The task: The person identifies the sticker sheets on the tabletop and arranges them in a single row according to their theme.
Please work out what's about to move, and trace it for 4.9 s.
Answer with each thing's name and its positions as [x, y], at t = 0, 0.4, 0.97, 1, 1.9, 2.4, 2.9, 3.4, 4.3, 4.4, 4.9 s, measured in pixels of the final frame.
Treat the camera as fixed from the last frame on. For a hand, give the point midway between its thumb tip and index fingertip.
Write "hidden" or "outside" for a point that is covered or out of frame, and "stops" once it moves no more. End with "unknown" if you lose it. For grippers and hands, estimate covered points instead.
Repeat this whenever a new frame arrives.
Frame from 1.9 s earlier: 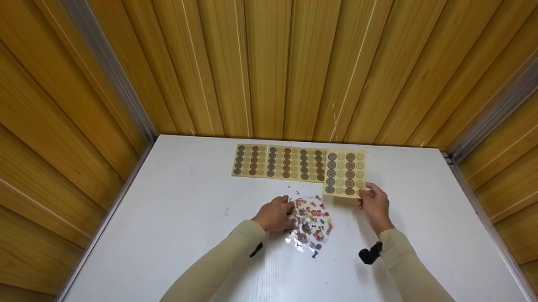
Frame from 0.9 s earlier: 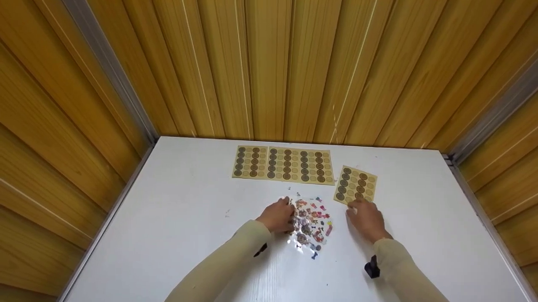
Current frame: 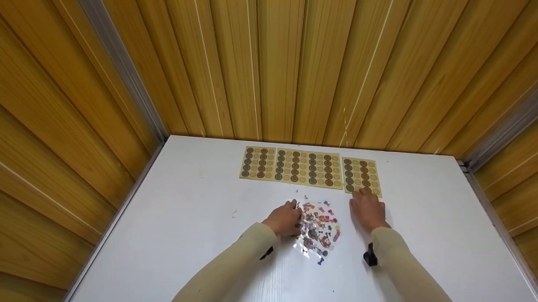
clear sheet of brown and red stickers: hidden hidden hidden hidden [309, 223] [313, 218] [313, 220] [316, 211] [326, 201] [326, 201] [353, 214]
left hand: [304, 227] [304, 227] [303, 225] [303, 225] [303, 214] [307, 214] [312, 211] [306, 202] [312, 207] [314, 208] [313, 220]
right hand: [357, 199] [355, 195] [345, 199] [343, 200] [318, 224] [328, 207] [327, 207] [336, 210] [347, 204] [349, 204] [375, 211]

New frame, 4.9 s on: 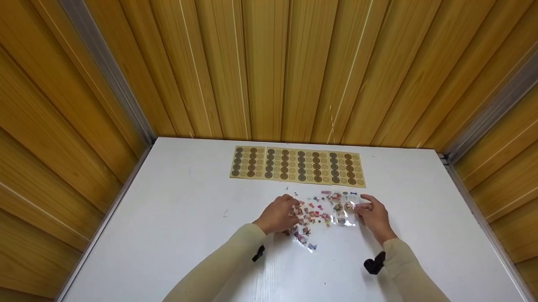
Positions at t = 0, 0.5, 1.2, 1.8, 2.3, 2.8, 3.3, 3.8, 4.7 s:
clear sheet of brown and red stickers: [341, 208] [343, 204] [350, 202] stops
clear sheet of purple and yellow stickers: [306, 218] [306, 218] [304, 217] [303, 215] [305, 211] [303, 206] [311, 209] [315, 200] [323, 199]
clear sheet of pink stickers: hidden hidden [309, 214] hidden hidden hidden hidden [296, 225] [299, 220]
left hand: [304, 215] [303, 225] [292, 216] [305, 210] [306, 192] [299, 197] [301, 204] [307, 201] [298, 231]
right hand: [363, 204] [349, 214] [349, 210] [311, 214] [324, 208] [327, 206] [331, 200] [333, 213] [341, 211]

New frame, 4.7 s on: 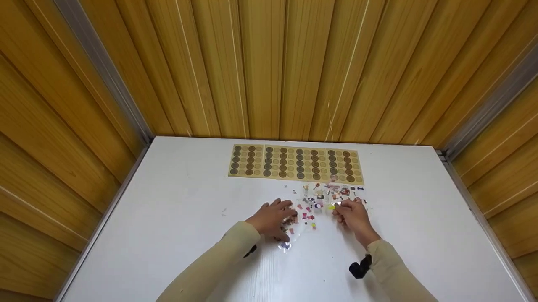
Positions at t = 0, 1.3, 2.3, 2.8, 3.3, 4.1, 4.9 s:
clear sheet of small tan cartoon stickers: [290, 224] [262, 209] [276, 205] [289, 203] [292, 193] [290, 198] [282, 198]
clear sheet of pink stickers: [298, 218] [267, 202] [263, 203] stops
left hand: [297, 229] [270, 215] [290, 201] [291, 186] [281, 180] [280, 196] [278, 193]
right hand: [340, 209] [318, 221] [305, 211] [313, 205] [325, 200] [313, 208] [309, 217]

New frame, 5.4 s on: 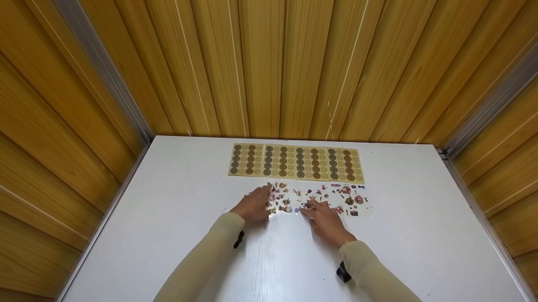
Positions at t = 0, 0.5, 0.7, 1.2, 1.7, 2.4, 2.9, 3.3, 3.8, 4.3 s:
clear sheet of pink stickers: [259, 202] [246, 199] [242, 199] [241, 199] [240, 199] [254, 194] [286, 203] [287, 192] [287, 211] [286, 193]
left hand: [274, 200] [256, 207] [253, 210] [251, 205] [253, 205] [266, 197] [291, 194] [283, 195] [288, 201] [273, 191]
right hand: [310, 217] [309, 217] [308, 217] [307, 218] [314, 210] [302, 210] [300, 203] [307, 203] [305, 208] [312, 196]

